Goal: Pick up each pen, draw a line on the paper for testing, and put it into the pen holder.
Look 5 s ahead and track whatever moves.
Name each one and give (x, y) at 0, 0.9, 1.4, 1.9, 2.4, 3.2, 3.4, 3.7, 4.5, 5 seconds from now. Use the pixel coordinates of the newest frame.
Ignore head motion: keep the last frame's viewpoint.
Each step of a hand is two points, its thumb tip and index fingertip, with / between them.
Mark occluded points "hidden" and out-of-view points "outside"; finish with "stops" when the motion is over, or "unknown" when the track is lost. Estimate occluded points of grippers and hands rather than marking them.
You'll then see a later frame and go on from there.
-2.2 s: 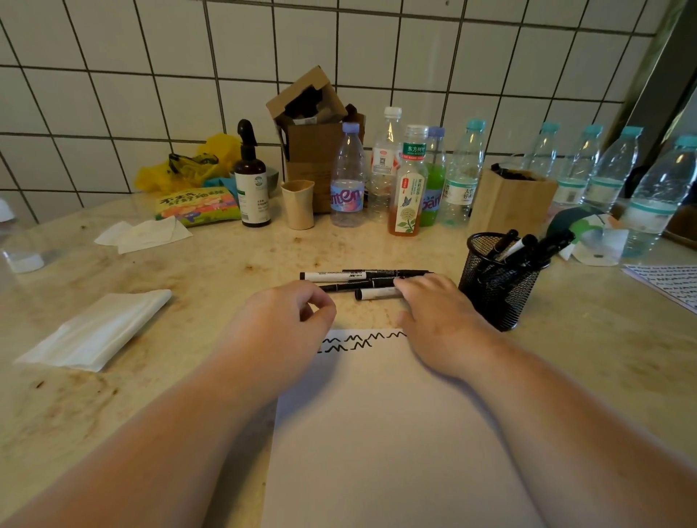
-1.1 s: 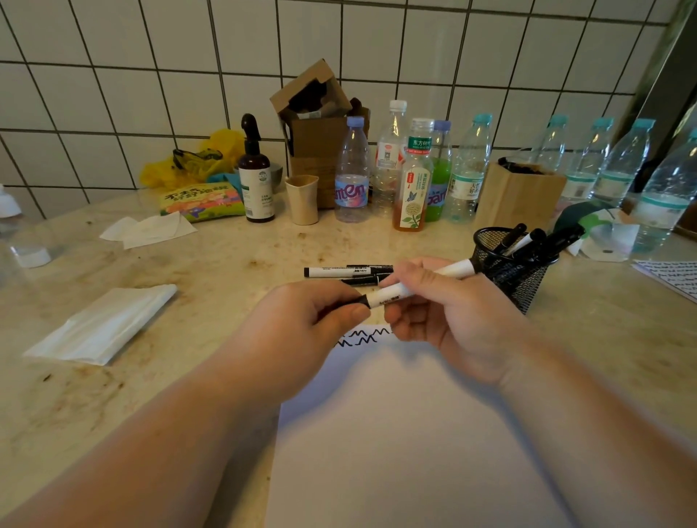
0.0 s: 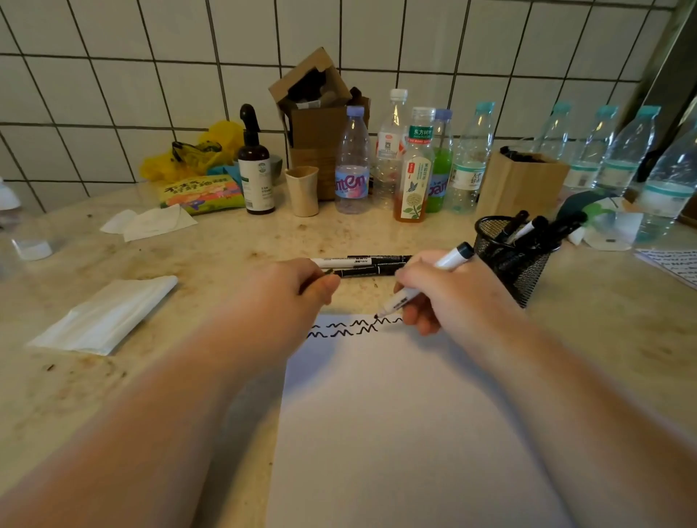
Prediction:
white marker with black cap: (419, 286) (420, 299) (425, 296) (432, 293) (441, 290) (411, 279) (401, 280) (404, 282) (504, 220) (536, 210)
left hand: (334, 271)/(324, 301) (327, 298)/(311, 330) (326, 298)/(308, 330) (326, 300)/(308, 329) (327, 301)/(307, 331) (355, 302)/(355, 309) (356, 296)/(350, 319) (354, 297)/(360, 324) (357, 303)/(357, 301) (356, 308)/(358, 308)
right hand: (399, 276)/(394, 297) (402, 299)/(398, 310) (410, 296)/(407, 308) (414, 291)/(409, 305) (422, 290)/(419, 303) (401, 263)/(397, 276) (393, 269)/(394, 279) (389, 270)/(398, 284) (487, 202)/(470, 210) (504, 193)/(521, 172)

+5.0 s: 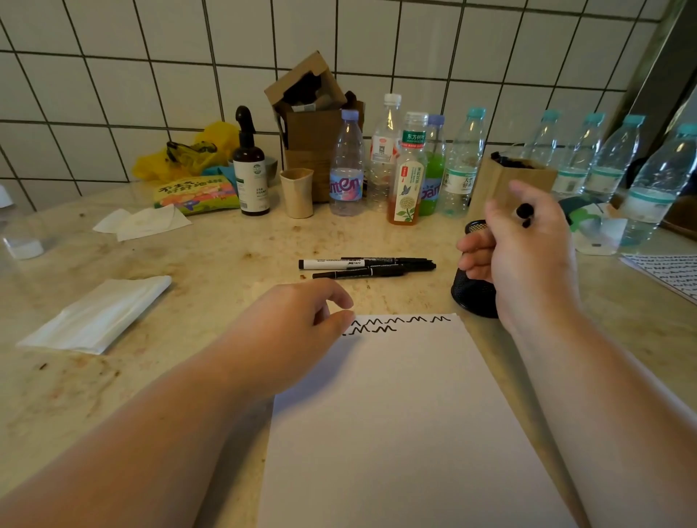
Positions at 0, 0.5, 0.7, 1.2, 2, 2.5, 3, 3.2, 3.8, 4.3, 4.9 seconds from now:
white marker with black cap: (523, 214) (490, 235) stops
black twin-tip pen: (359, 273) (359, 273) (356, 273) (368, 277) (429, 311) (464, 293) (462, 296) (463, 296) (467, 294) (474, 294) (467, 286)
left hand: (349, 308)/(350, 308) (347, 313)/(349, 319) (348, 322)/(346, 332) (345, 321)/(343, 333) (382, 314)/(375, 355) (346, 307)/(330, 321) (344, 309)/(323, 332) (344, 310)/(323, 332) (344, 308)/(325, 331) (342, 310)/(323, 335) (357, 314)/(359, 320)
right hand: (493, 197)/(509, 177) (408, 247)/(391, 239) (381, 277)/(366, 261) (380, 278)/(385, 277) (409, 296)/(405, 315) (430, 286)/(425, 301) (425, 302)/(422, 314) (429, 306)/(428, 317) (440, 304)/(441, 315) (447, 302)/(442, 311) (430, 270)/(437, 286)

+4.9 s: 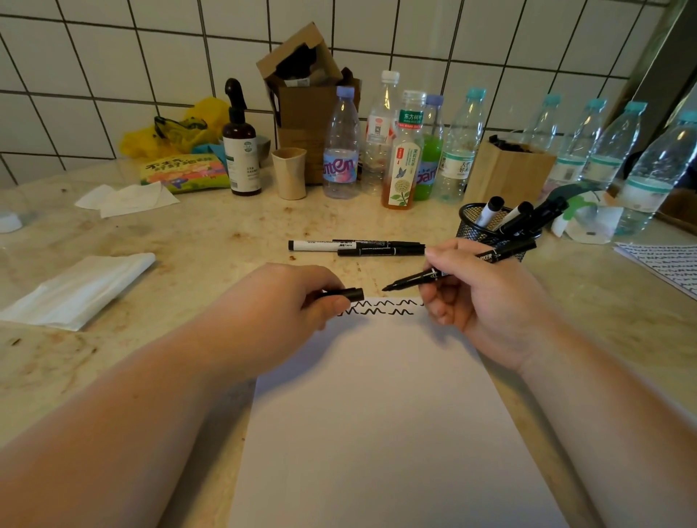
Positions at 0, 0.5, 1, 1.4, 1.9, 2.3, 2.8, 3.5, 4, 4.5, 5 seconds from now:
black twin-tip pen: (457, 267) (419, 277) (413, 269) (410, 273) (413, 250) (500, 216) (496, 216) (483, 212) (474, 210) stops
black twin-tip pen: (382, 251) (382, 251) (382, 251) (382, 251) (382, 251) (382, 251) (382, 251) (382, 251) (378, 252) (374, 262) (451, 252)
left hand: (345, 295)/(347, 301) (347, 291)/(356, 298) (334, 246)/(330, 286) (334, 252)/(350, 280) (326, 258)/(342, 264) (336, 276)/(341, 283) (341, 287)/(348, 290) (340, 288)/(351, 290) (341, 287)/(350, 296) (339, 289)/(348, 299) (373, 296)/(369, 302)
right hand: (420, 251)/(427, 267) (407, 266)/(401, 270) (424, 251)/(393, 259) (423, 254)/(394, 261) (435, 245)/(427, 240) (492, 206)/(471, 209) (479, 201)/(494, 168) (458, 200)/(517, 134) (394, 257)/(377, 237) (386, 254)/(375, 251) (397, 269)/(401, 270)

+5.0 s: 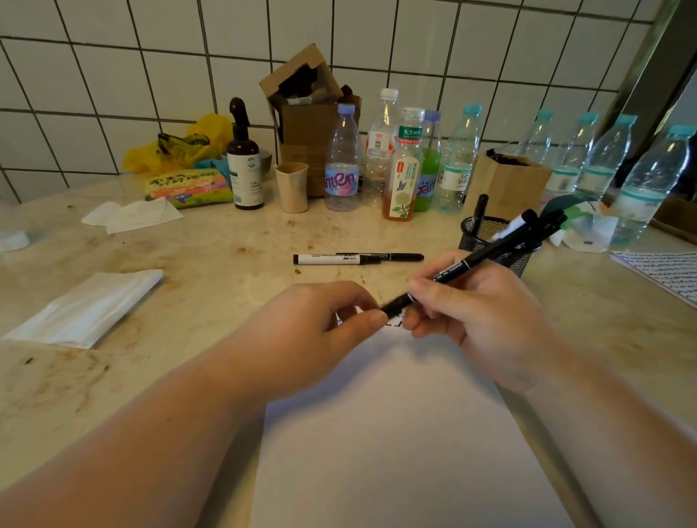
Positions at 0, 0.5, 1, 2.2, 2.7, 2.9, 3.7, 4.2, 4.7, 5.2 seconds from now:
black twin-tip pen: (457, 268) (519, 280) (480, 289) (484, 290) (491, 287) (495, 281) (423, 296) (419, 305) (461, 257) (515, 242)
left hand: (382, 311)/(377, 317) (371, 321)/(331, 354) (357, 319)/(329, 343) (357, 320)/(327, 345) (357, 320)/(327, 345) (356, 318)/(327, 344) (362, 315)/(364, 315) (365, 314)/(361, 339) (352, 280)/(350, 291) (350, 285)/(344, 306)
right hand: (405, 285)/(409, 285) (491, 269)/(495, 280) (452, 290)/(444, 295) (460, 292)/(455, 299) (468, 290)/(461, 298) (468, 282)/(462, 287) (433, 285)/(426, 288) (428, 302)/(418, 301) (475, 238)/(450, 259) (513, 223)/(500, 228)

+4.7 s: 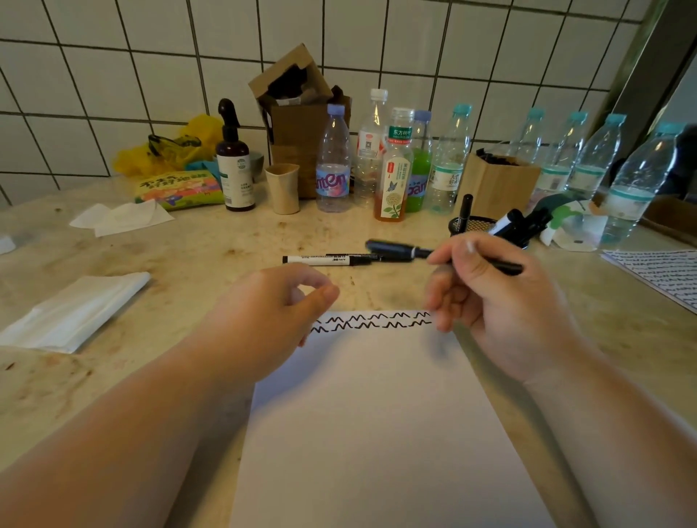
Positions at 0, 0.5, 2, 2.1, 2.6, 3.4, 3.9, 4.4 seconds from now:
black twin-tip pen: (442, 257) (499, 241) hidden hidden hidden hidden hidden hidden
white marker with black cap: (327, 260) (327, 260) (325, 260) (325, 260) (330, 267) (395, 289) (403, 292) (423, 284)
left hand: (336, 281)/(336, 292) (336, 286)/(330, 308) (342, 305)/(336, 323) (343, 305)/(336, 321) (344, 304)/(338, 321) (359, 301)/(359, 325) (351, 295)/(345, 336) (298, 251)/(298, 295)
right hand: (455, 238)/(432, 259) (498, 223)/(484, 228) (345, 259)/(332, 246) (341, 263)/(336, 255) (342, 268)/(348, 257) (384, 264)/(353, 286) (380, 281)/(361, 295) (414, 270)/(395, 288)

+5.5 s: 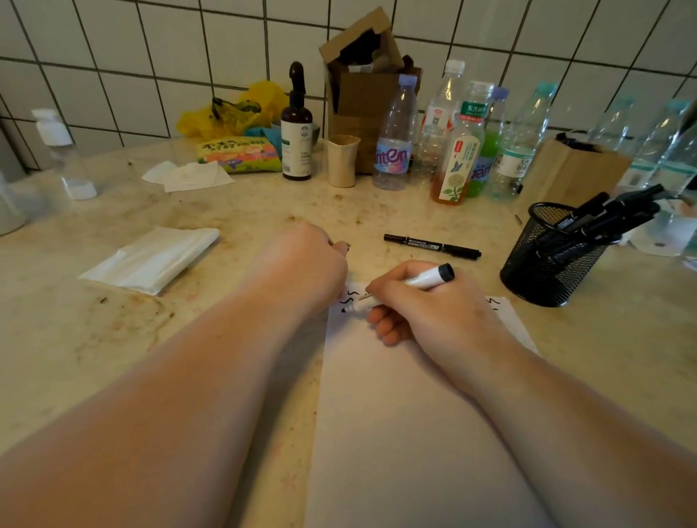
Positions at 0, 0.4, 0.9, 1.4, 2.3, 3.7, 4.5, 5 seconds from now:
white marker with black cap: (397, 288) (403, 290) (411, 288) (423, 287) (457, 249) (428, 250) (604, 157) hidden
left hand: (343, 240)/(337, 265) (344, 241)/(337, 268) (344, 241)/(337, 267) (341, 239)/(339, 265) (369, 247)/(389, 248) (382, 254)/(380, 273) (336, 271)/(360, 285) (338, 273)/(360, 286)
right hand: (376, 287)/(367, 294) (382, 291)/(375, 302) (393, 292)/(378, 300) (406, 287)/(387, 296) (456, 233)/(450, 244) (431, 224)/(422, 253) (587, 137)/(563, 141) (599, 143)/(622, 108)

